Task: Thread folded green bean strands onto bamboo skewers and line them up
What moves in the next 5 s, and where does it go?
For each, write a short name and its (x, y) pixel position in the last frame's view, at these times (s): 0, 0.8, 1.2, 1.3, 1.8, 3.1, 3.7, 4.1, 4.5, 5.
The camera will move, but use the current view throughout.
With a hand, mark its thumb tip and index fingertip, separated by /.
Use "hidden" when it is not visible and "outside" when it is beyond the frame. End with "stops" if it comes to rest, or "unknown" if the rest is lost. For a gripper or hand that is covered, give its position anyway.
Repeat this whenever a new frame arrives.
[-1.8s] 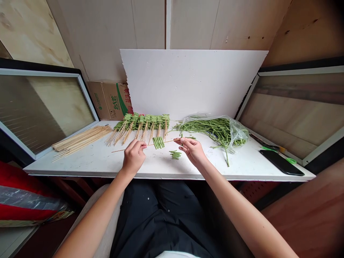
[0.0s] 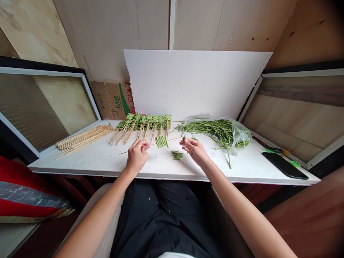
short green bean piece: hidden hidden hidden hidden hidden hidden (180, 150) (184, 137) stops
right hand: (185, 140)/(183, 140) (186, 140)/(184, 139) (186, 140)/(184, 139) (186, 140)/(184, 139) (184, 141)/(183, 141) (181, 148)/(178, 148) (181, 148)/(180, 149) (185, 140)/(183, 138) stops

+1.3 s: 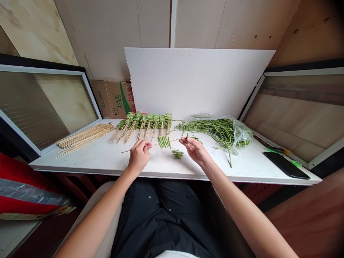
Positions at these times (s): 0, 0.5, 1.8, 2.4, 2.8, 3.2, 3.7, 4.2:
short green bean piece: hidden hidden hidden (181, 149) (185, 136) (185, 137) stops
right hand: (187, 139)/(185, 138) (185, 140)/(184, 140) (181, 147)/(178, 147) (182, 147)/(180, 148) (186, 139)/(184, 137) (186, 137)/(183, 137) (186, 138)/(183, 138) (185, 140)/(184, 140)

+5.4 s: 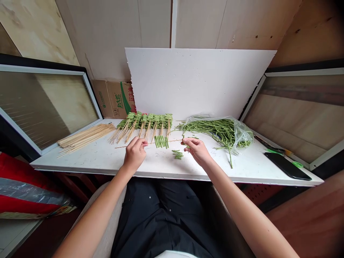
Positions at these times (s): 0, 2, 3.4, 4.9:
short green bean piece: hidden hidden (178, 150) (186, 137)

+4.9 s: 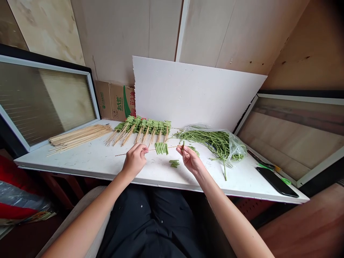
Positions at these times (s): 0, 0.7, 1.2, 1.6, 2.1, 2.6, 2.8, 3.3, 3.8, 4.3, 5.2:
short green bean piece: (183, 145) (182, 146) (181, 146) (181, 147) (184, 144) (183, 145) (183, 145) (181, 147) (181, 147) (173, 152) (171, 152)
right hand: (183, 147)/(182, 145) (182, 147)/(182, 147) (181, 149)/(180, 149) (181, 149)/(180, 150) (184, 145)/(184, 148) (183, 147)/(183, 149) (182, 147)/(182, 149) (181, 149)/(181, 151) (180, 148)/(180, 150) (174, 152)/(174, 155) (171, 156)/(171, 154)

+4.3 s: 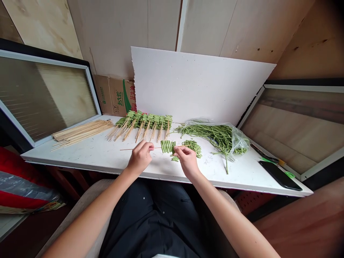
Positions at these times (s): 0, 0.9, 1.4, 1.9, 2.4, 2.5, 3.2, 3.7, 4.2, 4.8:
short green bean piece: hidden hidden (177, 155) (184, 140) (185, 139) (185, 139) (184, 140) (184, 140) (184, 141) (181, 142)
right hand: (176, 146)/(175, 150) (173, 150)/(172, 148) (177, 155)/(176, 156) (184, 143)/(183, 145) (186, 140)/(183, 139) (186, 140)/(182, 139) (185, 140)/(182, 140) (185, 141)/(182, 141) (185, 142)/(183, 143) (182, 143)/(180, 145)

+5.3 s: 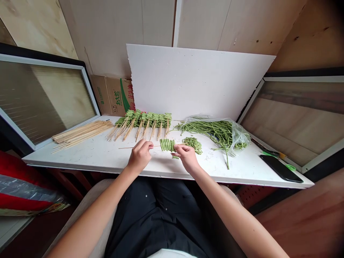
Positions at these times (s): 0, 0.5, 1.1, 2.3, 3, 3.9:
bamboo skewer with green bean pieces: (160, 145) (158, 143) (156, 142) stops
short green bean piece: hidden hidden hidden hidden (177, 153) (186, 136)
right hand: (176, 144)/(176, 146) (177, 143)/(175, 142) (184, 140)/(182, 135) unknown

